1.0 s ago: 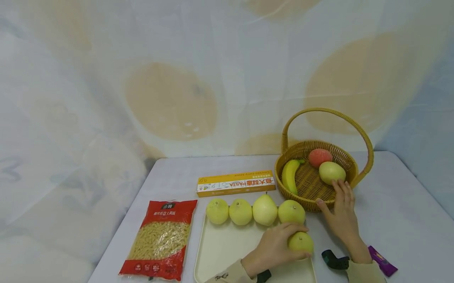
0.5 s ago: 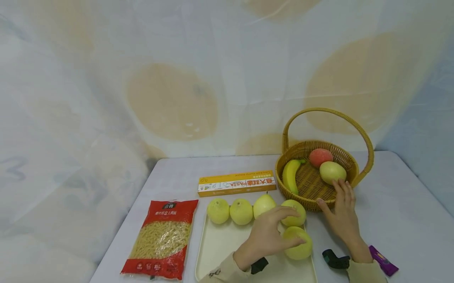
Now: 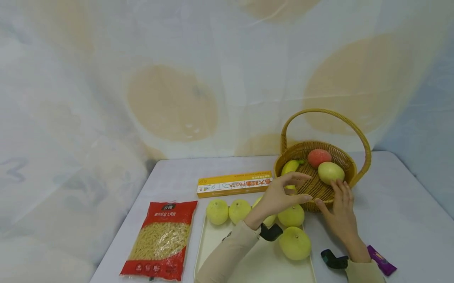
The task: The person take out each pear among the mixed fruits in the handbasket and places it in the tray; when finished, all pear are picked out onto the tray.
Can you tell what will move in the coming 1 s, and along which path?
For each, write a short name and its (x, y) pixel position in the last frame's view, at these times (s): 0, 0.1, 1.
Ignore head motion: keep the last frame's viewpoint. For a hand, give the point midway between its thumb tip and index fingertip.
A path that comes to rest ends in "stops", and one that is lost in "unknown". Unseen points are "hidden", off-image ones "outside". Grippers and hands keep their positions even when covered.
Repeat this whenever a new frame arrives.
left hand: (311, 188) (317, 182) (331, 156)

